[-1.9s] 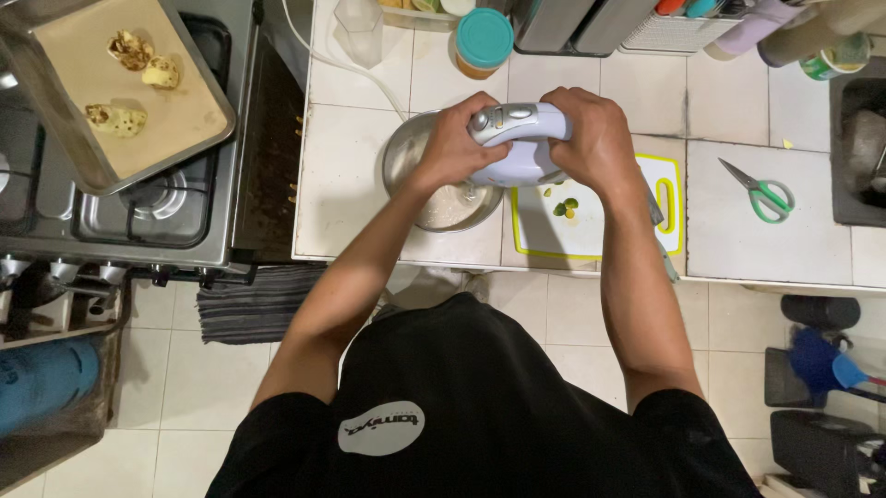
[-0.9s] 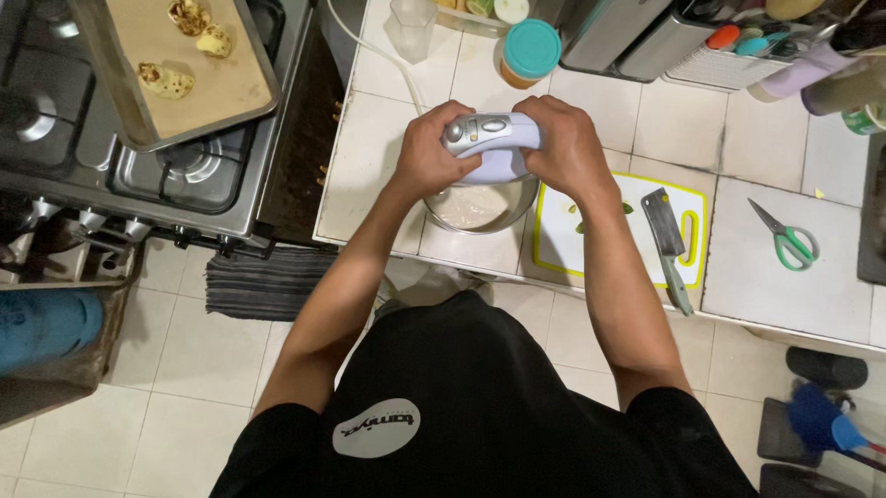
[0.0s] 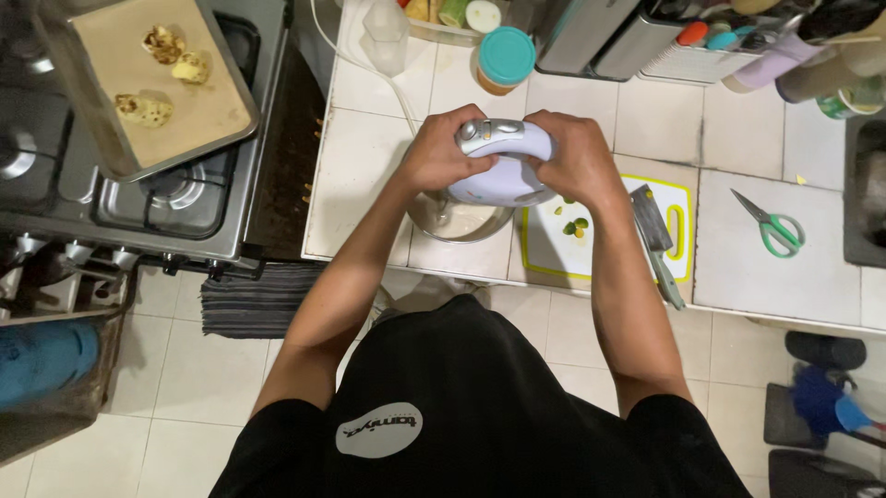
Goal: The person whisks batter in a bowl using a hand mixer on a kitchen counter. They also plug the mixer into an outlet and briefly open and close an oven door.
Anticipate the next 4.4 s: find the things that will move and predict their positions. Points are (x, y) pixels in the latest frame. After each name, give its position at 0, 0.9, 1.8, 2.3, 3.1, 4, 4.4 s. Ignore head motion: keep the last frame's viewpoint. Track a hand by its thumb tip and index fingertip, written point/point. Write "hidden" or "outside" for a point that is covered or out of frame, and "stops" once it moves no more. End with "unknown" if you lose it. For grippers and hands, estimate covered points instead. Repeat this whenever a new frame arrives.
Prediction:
lavender electric hand mixer: (505, 162) (492, 162) (488, 182) (423, 215) (477, 199) (509, 158) (531, 155)
left hand: (495, 162)/(484, 132) (479, 163)/(476, 133) (481, 181)/(479, 154) (411, 221)/(398, 171) (468, 198)/(465, 156) (497, 160)/(493, 123) (517, 157)/(515, 120)
right hand: (534, 160)/(521, 129) (519, 165)/(510, 136) (524, 185)/(509, 152) (426, 213)/(417, 188) (501, 196)/(489, 168) (536, 154)/(526, 123) (563, 151)/(549, 119)

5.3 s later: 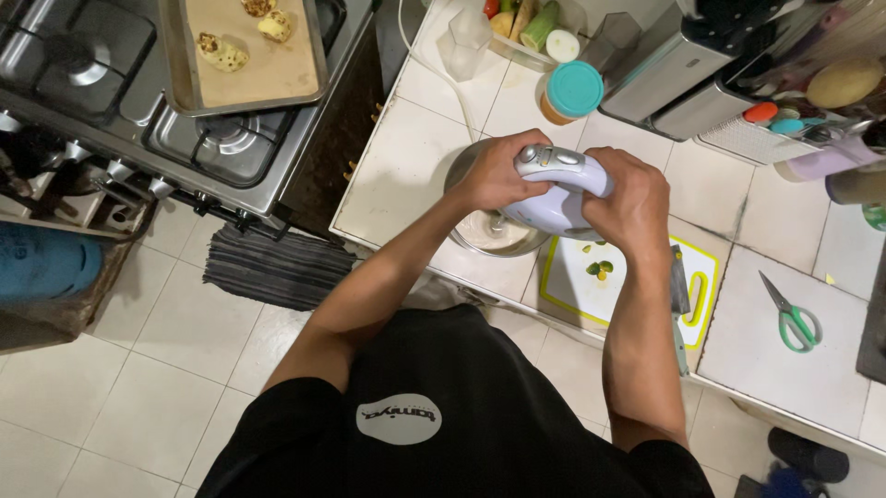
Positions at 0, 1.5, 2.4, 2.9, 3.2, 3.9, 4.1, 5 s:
lavender electric hand mixer: (556, 188) (559, 199) (548, 188) (552, 196) (574, 194) (560, 177) (552, 179) (591, 192)
left hand: (548, 189)/(549, 157) (548, 201)/(548, 168) (534, 189)/(541, 155) (544, 197)/(543, 167) (564, 194)/(566, 163) (547, 178)/(556, 142) (540, 178)/(544, 145) (578, 191)/(585, 160)
right hand: (593, 188)/(583, 158) (592, 198)/(584, 171) (579, 194)/(577, 169) (588, 199)/(571, 161) (611, 199)/(597, 162) (594, 184)/(585, 148) (585, 183)/(575, 148) (628, 200)/(616, 163)

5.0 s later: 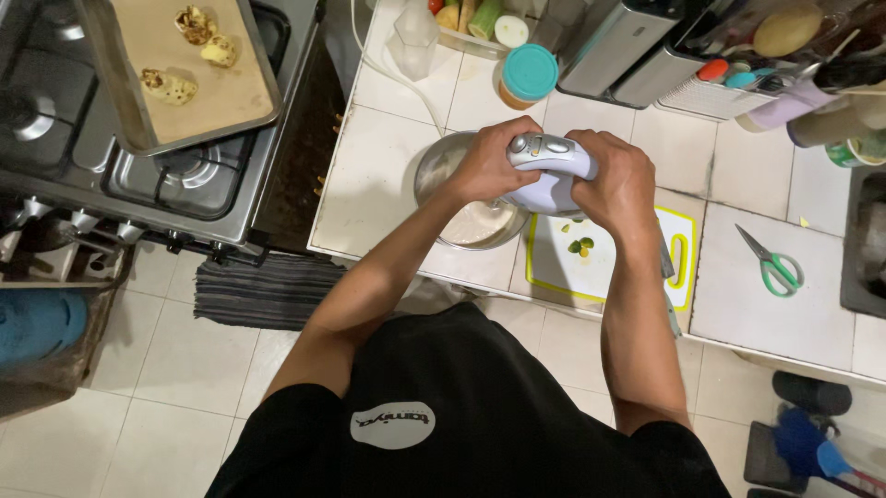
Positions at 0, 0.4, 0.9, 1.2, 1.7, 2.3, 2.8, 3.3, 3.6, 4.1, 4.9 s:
lavender electric hand mixer: (548, 173) (537, 167) (535, 170) (512, 165) (509, 161) (539, 173) (497, 162) (560, 174) (548, 171) (499, 159) (546, 156)
left hand: (537, 174)/(539, 142) (522, 168)/(524, 138) (525, 171)/(526, 140) (501, 167)/(502, 136) (497, 163)/(496, 134) (528, 172)/(529, 142) (486, 165)/(484, 136) (545, 173)/(548, 145) (536, 171)/(537, 144) (486, 161)/(485, 133) (531, 157)/(533, 128)
right hand: (584, 176)/(567, 141) (569, 172)/(554, 136) (572, 175)/(552, 139) (546, 170)/(527, 133) (545, 165)/(521, 129) (579, 176)/(555, 141) (533, 166)/(508, 131) (599, 178)/(578, 142) (589, 175)/(568, 139) (537, 163)/(511, 128) (583, 163)/(563, 128)

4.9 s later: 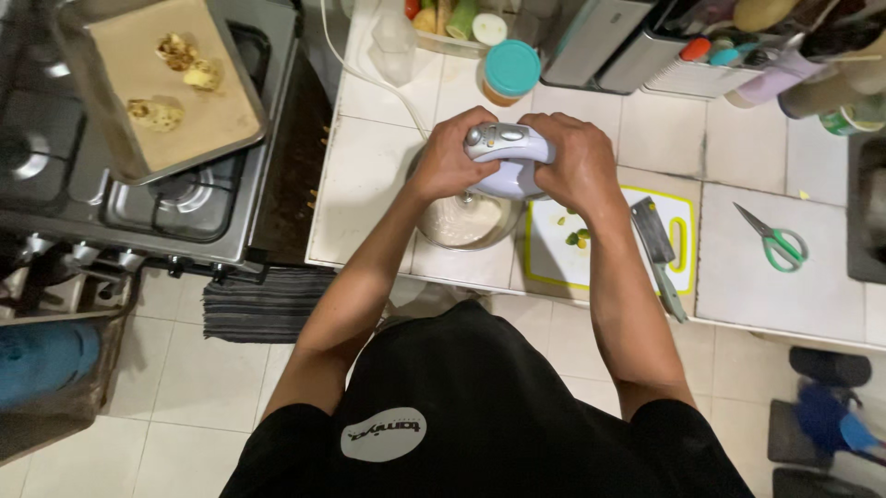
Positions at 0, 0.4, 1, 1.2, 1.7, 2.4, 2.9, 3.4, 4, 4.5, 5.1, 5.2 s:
lavender electric hand mixer: (508, 159) (459, 153) (529, 156) (511, 148) (467, 146) (510, 153) (467, 152) (513, 157) (468, 154) (515, 158) (469, 156) (467, 157)
left hand: (494, 161)/(493, 131) (448, 153)/(445, 124) (514, 155)/(515, 125) (497, 149)/(497, 119) (454, 149)/(452, 120) (497, 154)/(495, 125) (454, 154)/(450, 125) (497, 158)/(496, 129) (455, 158)/(451, 129) (499, 158)/(497, 130) (458, 160)/(456, 131) (456, 161)/(454, 131)
right hand: (544, 163)/(519, 130) (494, 149)/(467, 120) (563, 156)/(540, 121) (547, 150)/(524, 114) (503, 147)/(477, 115) (546, 156)/(521, 122) (503, 153)/(476, 121) (546, 158)/(522, 125) (505, 155)/(476, 123) (549, 159)/(524, 124) (505, 157)/(477, 126) (504, 158)/(475, 126)

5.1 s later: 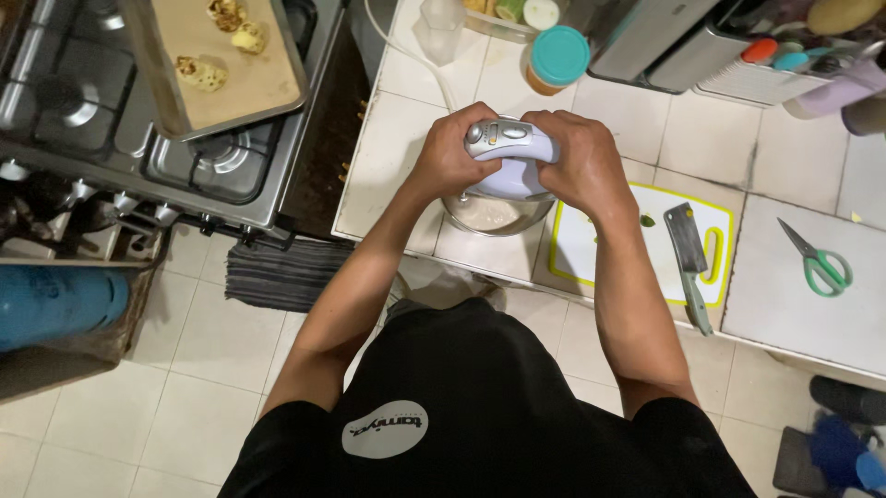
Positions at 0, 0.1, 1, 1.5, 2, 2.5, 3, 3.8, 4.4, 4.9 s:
lavender electric hand mixer: (508, 158) (507, 159) (542, 153) (510, 148) (557, 156) (516, 141) (544, 139) (535, 142) (559, 149) (530, 145)
left hand: (496, 160)/(497, 130) (494, 161)/(495, 130) (528, 153)/(529, 122) (498, 150)/(496, 118) (541, 154)/(543, 125) (502, 142)/(504, 110) (530, 139)/(533, 107) (518, 143)/(521, 111) (543, 147)/(548, 115) (515, 147)/(517, 115)
right hand: (547, 162)/(522, 128) (545, 164)/(519, 127) (581, 161)/(557, 122) (548, 153)/(523, 118) (593, 157)/(570, 124) (548, 146)/(531, 113) (580, 146)/(562, 108) (566, 144)/(550, 109) (595, 153)/(575, 117) (568, 150)/(545, 114)

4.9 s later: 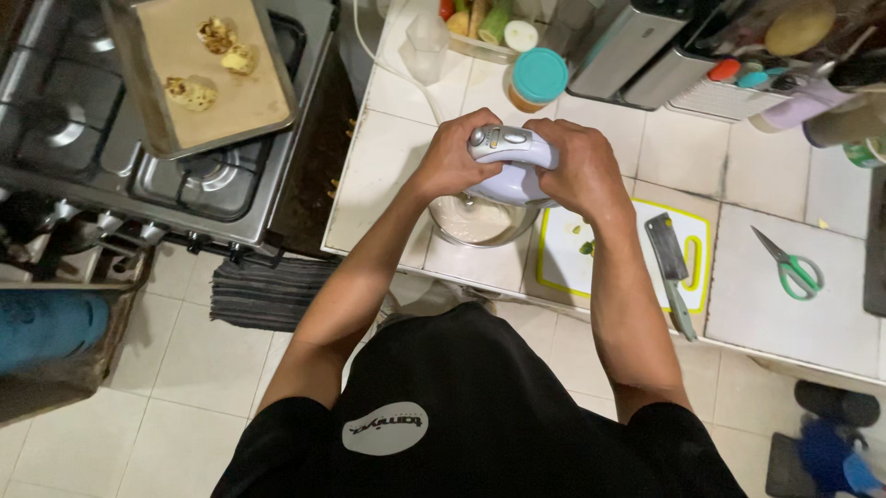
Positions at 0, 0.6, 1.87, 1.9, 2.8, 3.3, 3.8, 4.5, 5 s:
lavender electric hand mixer: (511, 163) (522, 166) (514, 173) (516, 175) (524, 160) (539, 168) (537, 165) (525, 157) (538, 160)
left hand: (497, 165)/(498, 136) (505, 167)/(507, 137) (499, 173)/(496, 145) (503, 174)/(500, 145) (511, 162)/(511, 132) (527, 165)/(525, 136) (521, 164)/(520, 136) (513, 157)/(512, 128) (526, 156)/(521, 127)
right hand: (547, 168)/(523, 134) (556, 172)/(534, 137) (548, 174)/(521, 137) (552, 175)/(524, 137) (559, 165)/(540, 129) (578, 171)/(552, 135) (567, 170)/(546, 132) (558, 163)/(541, 127) (571, 160)/(550, 118)

